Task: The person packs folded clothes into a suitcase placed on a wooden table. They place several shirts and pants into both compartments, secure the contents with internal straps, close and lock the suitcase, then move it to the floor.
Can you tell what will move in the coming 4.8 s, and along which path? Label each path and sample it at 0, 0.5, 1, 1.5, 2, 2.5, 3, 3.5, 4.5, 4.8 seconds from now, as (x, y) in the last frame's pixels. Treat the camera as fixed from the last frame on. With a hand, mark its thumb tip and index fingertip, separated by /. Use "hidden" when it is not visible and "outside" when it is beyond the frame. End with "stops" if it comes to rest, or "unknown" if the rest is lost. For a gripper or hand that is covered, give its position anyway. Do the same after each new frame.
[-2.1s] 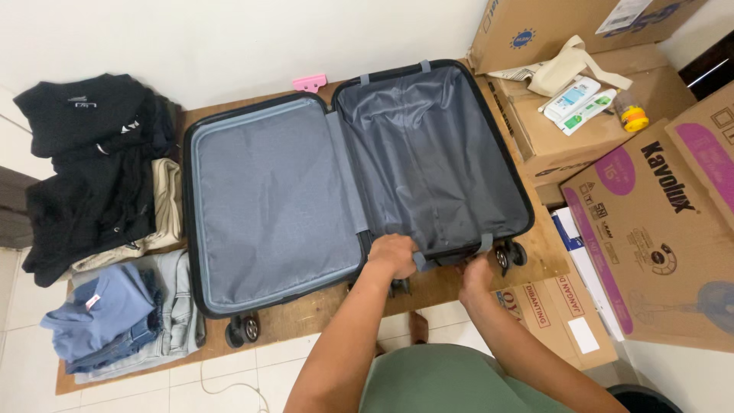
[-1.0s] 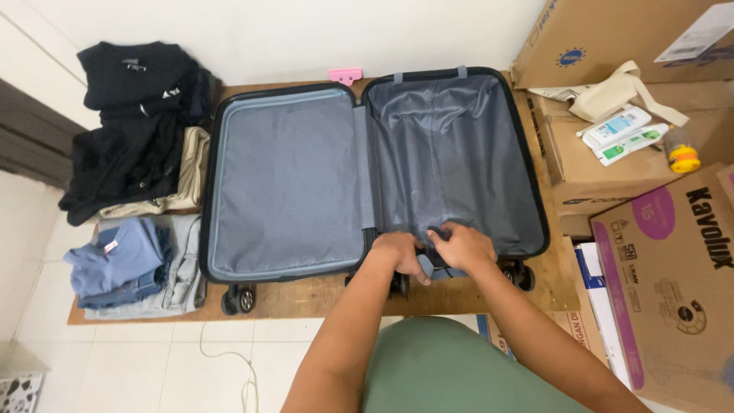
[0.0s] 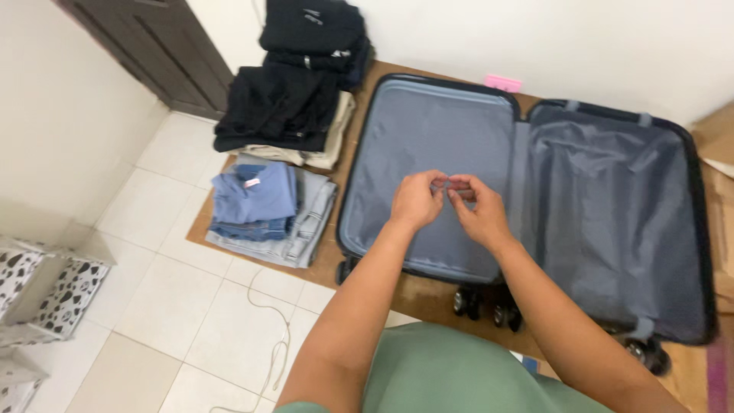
folded black drawstring pants: (279, 107) (279, 107) (279, 107) (279, 107) (278, 109) (266, 105) (276, 122) (280, 121) (450, 127) (549, 158)
left hand: (440, 189)/(445, 176) (298, 173)/(297, 165) (237, 165)/(218, 158) (241, 138)/(223, 152) (243, 103)/(253, 125) (233, 108)/(221, 144) (245, 113)/(266, 126) (244, 110)/(263, 114) (409, 108)/(420, 101) (494, 129)/(511, 134)
right hand: (451, 193)/(452, 180) (308, 180)/(303, 164) (289, 181)/(310, 168) (310, 119)/(342, 112) (289, 106)/(321, 120) (279, 86)/(296, 88) (305, 129)/(336, 125) (301, 120)/(299, 125) (490, 158)/(467, 158) (665, 217)/(602, 183)

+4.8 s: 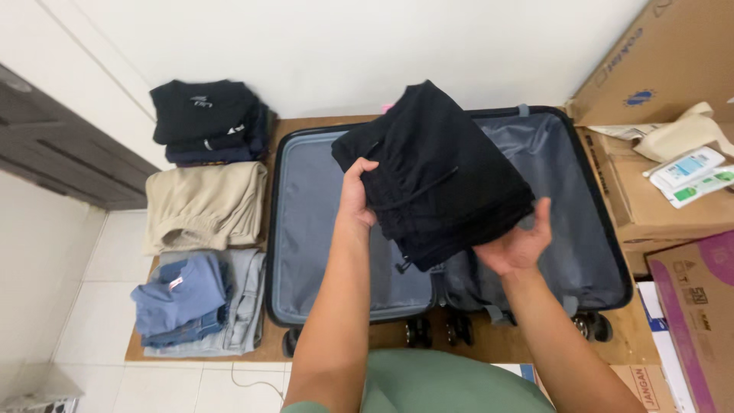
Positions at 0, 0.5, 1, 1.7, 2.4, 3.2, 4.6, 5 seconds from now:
folded black drawstring pants: (434, 172) (511, 226) (517, 165) (514, 168) stops
folded beige pants: (206, 206) (206, 206) (206, 206) (206, 206) (206, 206) (206, 206) (206, 206) (237, 203)
left hand: (373, 163)/(391, 162) (473, 196)/(482, 202) (492, 146)/(466, 136) (517, 179)/(508, 132) (495, 216)/(493, 150) (475, 210)/(464, 191) (180, 219)/(145, 219) (188, 215)/(151, 237)
right hand: (535, 204)/(483, 183) (554, 228)/(546, 224) (552, 157)/(576, 139) (514, 183)/(522, 124) (524, 211)/(525, 155) (524, 196)/(528, 178) (219, 203)/(265, 197) (218, 198)/(255, 204)

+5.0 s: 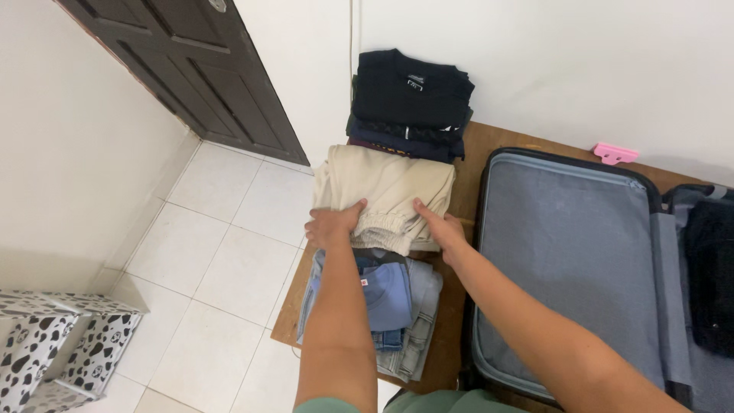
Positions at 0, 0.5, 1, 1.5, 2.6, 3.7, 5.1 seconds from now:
folded beige pants: (384, 197) (379, 193) (377, 181) (486, 175) outside (732, 377) (716, 371)
left hand: (365, 207)/(309, 214) (356, 197)/(291, 211) (315, 239)/(343, 200) (356, 234)/(389, 185) outside/(732, 356) outside outside
right hand: (416, 203)/(431, 216) (409, 198)/(400, 206) (410, 162)/(390, 160) (585, 189)/(542, 173) outside outside outside

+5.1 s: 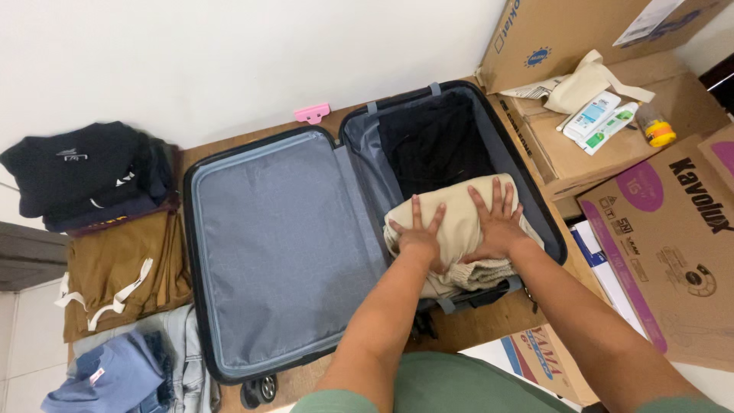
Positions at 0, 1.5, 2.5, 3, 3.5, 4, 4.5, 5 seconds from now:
folded brown pants with white drawstring: (124, 273) (124, 273) (124, 273) (38, 284) (2, 290) (18, 306) (173, 260) (321, 211)
left hand: (442, 278)/(442, 205) (355, 204)/(347, 192) (128, 283)/(123, 280) (116, 284)/(82, 293) (83, 276)/(70, 290) (107, 279)/(128, 280) (205, 236)/(216, 240) (304, 200)/(303, 198)
right hand: (463, 266)/(471, 188) (368, 207)/(378, 198) (137, 301)/(167, 258) (128, 265)/(188, 252) (100, 252)/(109, 266) (111, 245)/(115, 262) (238, 208)/(235, 223) (372, 182)/(363, 192)

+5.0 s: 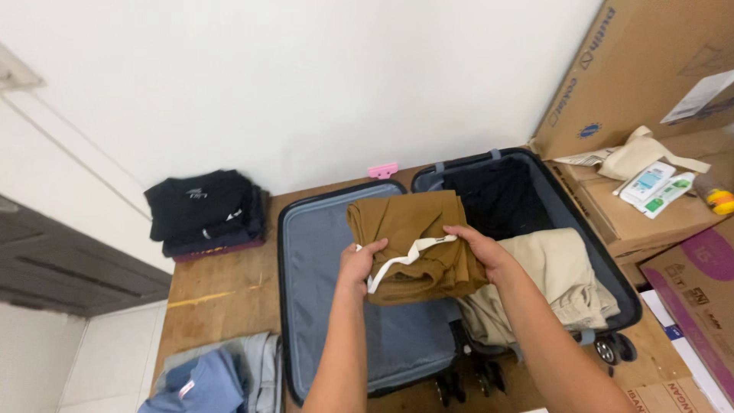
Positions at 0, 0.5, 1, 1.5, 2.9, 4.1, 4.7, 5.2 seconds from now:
folded brown pants with white drawstring: (415, 247) (480, 226) (489, 188) (483, 200) (494, 193) (505, 199) stops
left hand: (384, 238)/(381, 237) (458, 225)/(449, 220) (484, 203)/(448, 177) (494, 204)/(466, 187) (469, 227)/(458, 207) (372, 217)/(355, 203) (367, 219)/(350, 206) (313, 222)/(307, 212)
right hand: (448, 226)/(436, 235) (520, 214)/(520, 202) (522, 185)/(547, 153) (508, 199)/(514, 166) (481, 207)/(474, 198) (393, 187)/(397, 184) (398, 188)/(402, 180) (357, 195)/(366, 197)

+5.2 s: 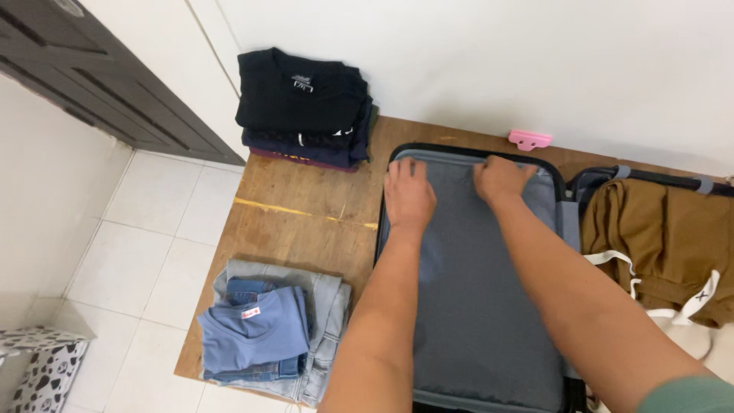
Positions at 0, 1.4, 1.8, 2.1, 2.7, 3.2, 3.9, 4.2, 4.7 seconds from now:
gray zippered suitcase divider flap: (476, 275) (476, 275) (476, 275) (476, 275) (476, 306) (477, 303) (477, 304) (462, 288) (485, 308)
left hand: (424, 184)/(421, 167) (388, 286)/(376, 283) (367, 310)/(359, 286) (365, 304)/(357, 288) (361, 307)/(352, 300) (364, 324)/(352, 313) (360, 319)/(352, 309) (351, 331)/(342, 317) (429, 337)/(395, 317)
right hand: (481, 164)/(488, 169) (377, 358)/(373, 345) (394, 384)/(393, 378) (388, 390)/(382, 381) (375, 397)/(362, 384) (372, 380)/(375, 373) outside/(428, 408) outside outside

